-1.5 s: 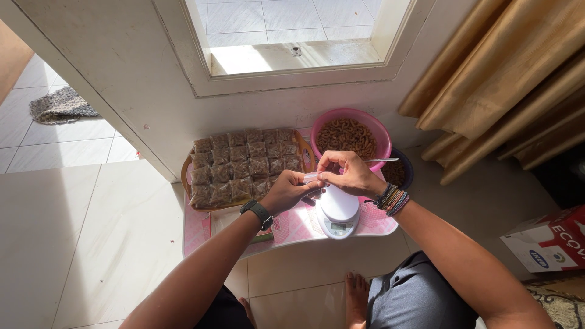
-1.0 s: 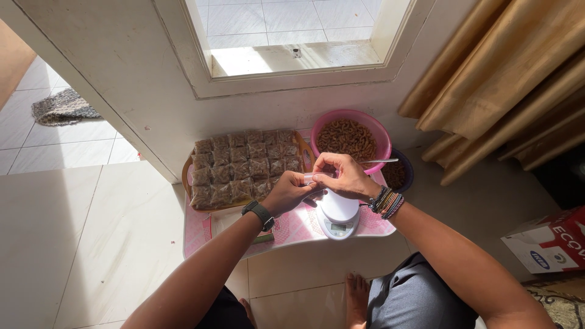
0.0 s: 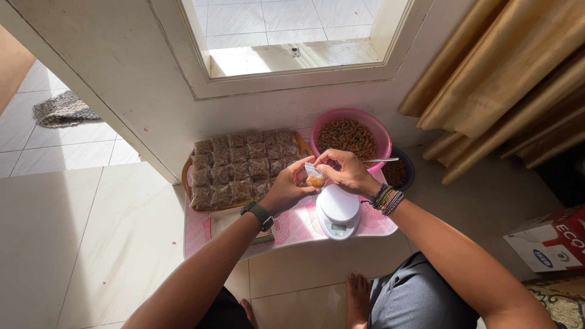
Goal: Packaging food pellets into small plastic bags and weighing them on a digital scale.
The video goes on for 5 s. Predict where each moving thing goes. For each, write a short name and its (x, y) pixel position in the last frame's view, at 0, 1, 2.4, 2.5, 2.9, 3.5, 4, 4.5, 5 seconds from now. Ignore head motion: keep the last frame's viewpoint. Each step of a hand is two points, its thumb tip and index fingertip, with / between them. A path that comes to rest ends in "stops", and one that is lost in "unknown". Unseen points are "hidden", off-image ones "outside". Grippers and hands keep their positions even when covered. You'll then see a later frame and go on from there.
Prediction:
small plastic bag filled with pellets: (314, 176) (301, 162) (255, 183) (257, 185) (257, 185) (257, 185) hidden hidden hidden
small clear plastic zip bag: hidden hidden hidden hidden hidden (248, 220) (277, 191) (295, 174) (305, 174)
left hand: (320, 193)/(315, 155) (304, 166)/(299, 159) (246, 179)/(242, 175) (250, 190)/(245, 190) (255, 227)/(255, 210) (248, 226)/(247, 213) (269, 192)/(270, 187) (303, 175)/(300, 173) (299, 171)/(295, 175)
right hand: (320, 169)/(317, 166) (303, 170)/(304, 152) (261, 183)/(269, 172) (261, 183)/(270, 172) (273, 177)/(276, 163) (303, 176)/(300, 162) (290, 194)/(288, 187) (309, 179)/(308, 177) (310, 173)/(311, 170)

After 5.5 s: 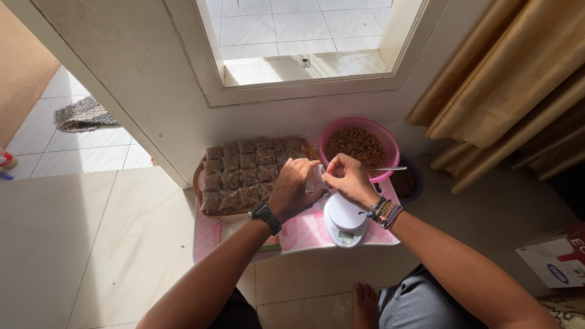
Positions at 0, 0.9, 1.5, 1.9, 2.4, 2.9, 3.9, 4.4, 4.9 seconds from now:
small clear plastic zip bag: (316, 180) (309, 182) (309, 182) (310, 184) (310, 184) (308, 183) (311, 183) (311, 180) (304, 177)
metal spoon: (379, 169) (370, 169) (383, 161) (356, 173) (369, 168) (362, 168) (336, 175) (327, 182) (379, 157)
left hand: (324, 192)/(319, 163) (319, 192)/(312, 171) (319, 193)/(313, 170) (320, 196)/(314, 174) (321, 195)/(314, 175) (321, 193)/(313, 176) (321, 193)/(314, 175) (321, 191)/(316, 170) (316, 185)/(309, 168)
right hand: (325, 176)/(329, 171) (379, 170)/(379, 169) (393, 169)/(394, 160) (371, 172)/(369, 174) (380, 168)/(375, 165) (377, 166)/(375, 167) (348, 173)/(347, 171) (337, 178)/(337, 183) (394, 158)/(394, 156)

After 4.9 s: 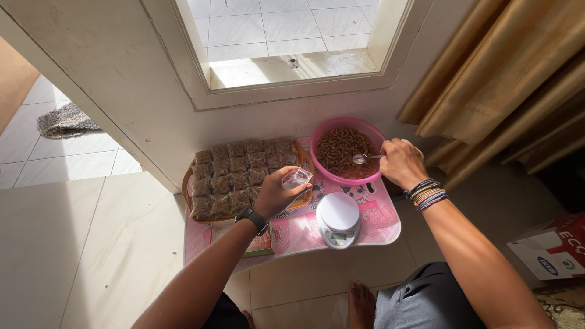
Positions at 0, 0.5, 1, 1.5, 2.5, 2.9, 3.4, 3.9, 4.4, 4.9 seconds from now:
metal spoon: (371, 157) (357, 171) (352, 169) (341, 161) (326, 169) (333, 158) (376, 162) (362, 174) (354, 170) (348, 163)
right hand: (386, 157)/(385, 155) (370, 171)/(365, 172) (371, 169)/(368, 166) (366, 163)/(361, 158) (344, 168)/(342, 161) (351, 154)/(355, 146) (381, 159)/(379, 157) (373, 172)/(369, 173) (370, 169)/(368, 168) (370, 162)/(367, 159)

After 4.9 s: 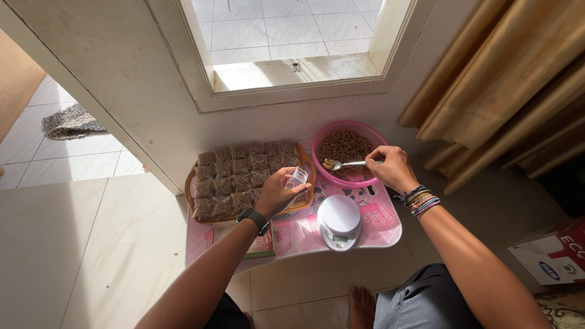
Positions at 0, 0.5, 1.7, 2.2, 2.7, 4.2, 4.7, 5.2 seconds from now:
metal spoon: (349, 164) (329, 164) (357, 166) (328, 164) (379, 165) (327, 162) (369, 173) (353, 169)
right hand: (370, 164)/(368, 161) (347, 163)/(344, 160) (377, 165)/(375, 163) (350, 164)/(345, 161) (393, 161)/(394, 159) (347, 162)/(342, 160) (383, 168)/(383, 169) (371, 167)/(370, 166)

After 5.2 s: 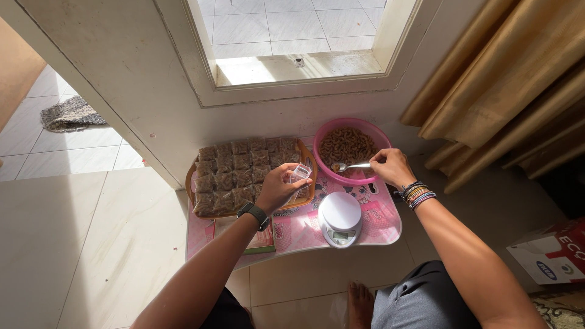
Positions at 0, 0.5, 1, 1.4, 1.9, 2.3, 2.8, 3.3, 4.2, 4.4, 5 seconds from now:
metal spoon: (355, 166) (345, 156) (367, 157) (363, 174) (356, 163) (346, 158) (357, 155) (359, 173) (347, 157) (330, 159) (373, 168)
right hand: (373, 165)/(372, 164) (364, 159)/(360, 155) (382, 155)/(382, 155) (374, 170)/(373, 172) (377, 163)/(375, 162) (367, 159)/(364, 156) (373, 154)/(373, 153) (370, 171)/(368, 173) (367, 159)/(364, 156) (352, 159)/(347, 155) (388, 165)/(389, 165)

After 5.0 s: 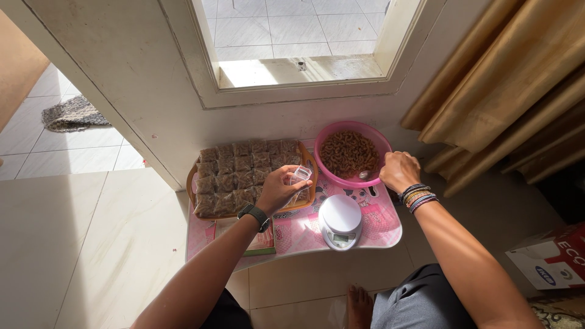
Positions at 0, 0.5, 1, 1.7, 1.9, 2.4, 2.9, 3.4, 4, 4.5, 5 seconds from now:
metal spoon: (373, 171) (354, 171) (354, 161) (362, 158) (375, 171) (353, 171) (351, 161) (333, 160) (367, 177) (351, 170) (345, 161)
right hand: (388, 168)/(389, 168) (370, 170)/(368, 170) (376, 162)/(373, 160) (377, 156)/(378, 156) (389, 166)/(389, 167) (371, 170)/(369, 170) (373, 162)/(370, 160) (353, 159)/(350, 158) (382, 174)/(382, 174) (367, 170)/(365, 169) (366, 163)/(364, 160)

